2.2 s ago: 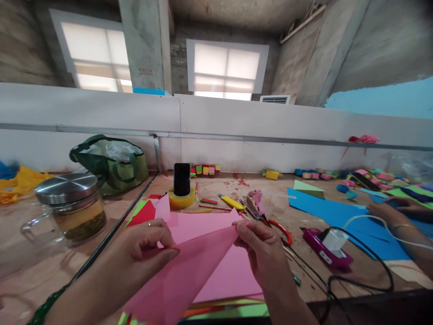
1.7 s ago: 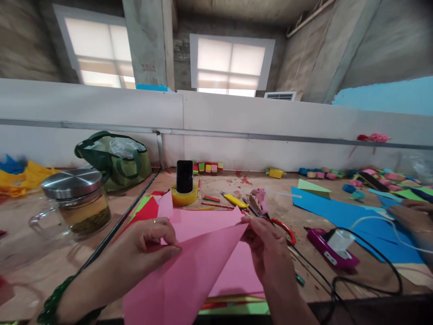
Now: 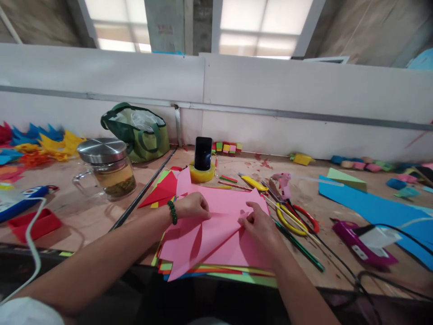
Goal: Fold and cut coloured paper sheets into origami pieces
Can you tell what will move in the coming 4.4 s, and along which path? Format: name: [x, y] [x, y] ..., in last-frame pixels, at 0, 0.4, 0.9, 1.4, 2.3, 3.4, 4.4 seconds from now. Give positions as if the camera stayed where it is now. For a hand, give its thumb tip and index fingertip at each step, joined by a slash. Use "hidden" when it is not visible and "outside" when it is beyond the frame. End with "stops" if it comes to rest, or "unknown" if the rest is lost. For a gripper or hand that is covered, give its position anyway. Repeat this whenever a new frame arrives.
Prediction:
pink paper sheet: [206, 235] [204, 234] [204, 236] [200, 236] [195, 239] [194, 239] [211, 245]
left hand: [210, 217]/[206, 219] [208, 217]/[206, 218] [209, 217]/[207, 218] [208, 217]/[207, 219] [207, 217]/[207, 217] [215, 215]/[213, 211] [215, 269]/[202, 232]
right hand: [244, 216]/[245, 203] [246, 227]/[231, 230] [242, 235]/[223, 231] [242, 245]/[223, 237] [228, 258]/[207, 254] [200, 269]/[182, 259] [239, 244]/[229, 241]

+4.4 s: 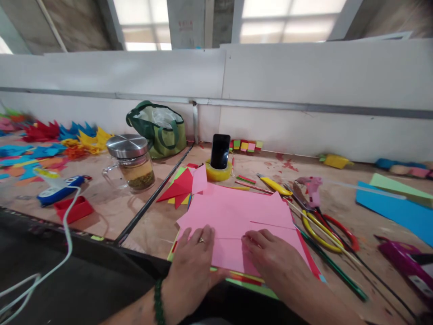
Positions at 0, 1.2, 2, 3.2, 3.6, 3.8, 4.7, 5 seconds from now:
pink paper sheet: [227, 248] [227, 248] [229, 249] [233, 254] [234, 258] [233, 245] [230, 243] [229, 243]
left hand: [230, 275]/[218, 234] [218, 272]/[201, 235] [202, 261]/[195, 232] unknown
right hand: [257, 252]/[246, 247] [273, 252]/[257, 242] [271, 253]/[266, 253] [270, 258]/[248, 254] [265, 260]/[261, 265] [257, 247]/[269, 259] [257, 247]/[262, 252] [257, 244]/[263, 253]

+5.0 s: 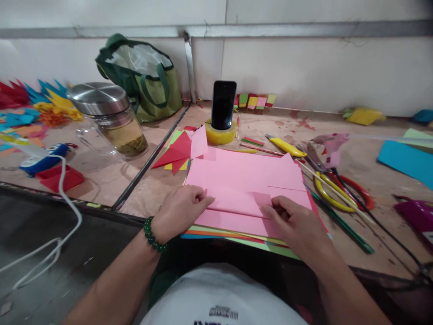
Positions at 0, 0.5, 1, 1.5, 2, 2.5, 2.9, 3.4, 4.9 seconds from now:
pink paper sheet: [233, 206] [234, 205] [235, 206] [239, 208] [235, 205] [239, 212] [233, 209] [242, 214] [254, 219]
green craft knife: [342, 224] [342, 224] [342, 224] [342, 224] [342, 224] [342, 224] [342, 224] [342, 224] [319, 249]
left hand: [213, 197]/[196, 209] [213, 197]/[197, 208] [210, 198]/[198, 208] [227, 223]/[230, 199] [240, 266]/[234, 209] [229, 254]/[222, 210] [237, 269]/[225, 211] [214, 239]/[211, 205] [250, 209]/[248, 210]
right hand: [263, 206]/[269, 214] [263, 206]/[267, 212] [264, 206]/[267, 208] [268, 206]/[268, 188] [249, 222]/[238, 218] [285, 231]/[265, 223] [259, 227]/[247, 222] [317, 233]/[301, 224] [342, 263]/[326, 258]

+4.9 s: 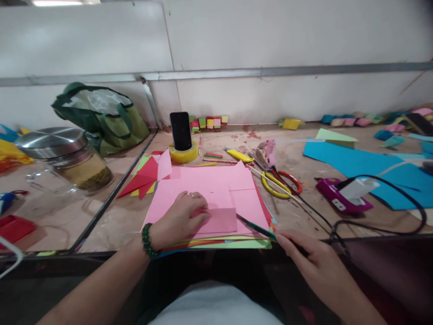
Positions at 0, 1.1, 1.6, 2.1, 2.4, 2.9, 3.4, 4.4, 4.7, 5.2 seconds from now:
green craft knife: [265, 233] [266, 243] [268, 242] [264, 244] [270, 238] [268, 239] [263, 241] [263, 237] [272, 237] [298, 231]
left hand: [208, 214]/[208, 215] [212, 224]/[224, 206] unknown
right hand: [278, 239]/[272, 239] [272, 247]/[269, 244] [272, 244]/[270, 241] [267, 246]/[265, 243] [272, 242]/[270, 238] [272, 240]/[269, 238] [271, 244]/[268, 242] [272, 239]/[269, 236] [279, 241]/[278, 236] [306, 239]/[306, 234]

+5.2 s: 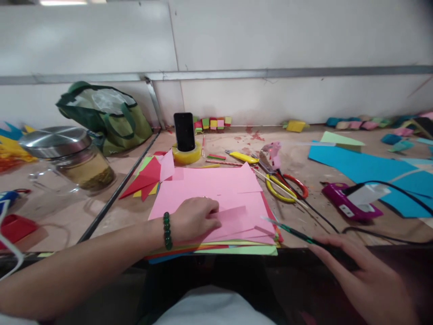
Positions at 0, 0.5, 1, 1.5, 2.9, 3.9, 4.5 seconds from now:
green craft knife: [304, 237] [272, 241] [262, 242] [259, 242] [237, 244] [232, 244] [217, 252]
left hand: [221, 223]/[214, 218] [226, 223]/[218, 222] [221, 227]/[235, 209] unknown
right hand: [314, 246]/[313, 240] [276, 242]/[274, 239] [265, 242]/[262, 242] [265, 244]/[261, 243] [245, 245]/[241, 244] [237, 245]/[234, 244] [229, 253]/[227, 253]

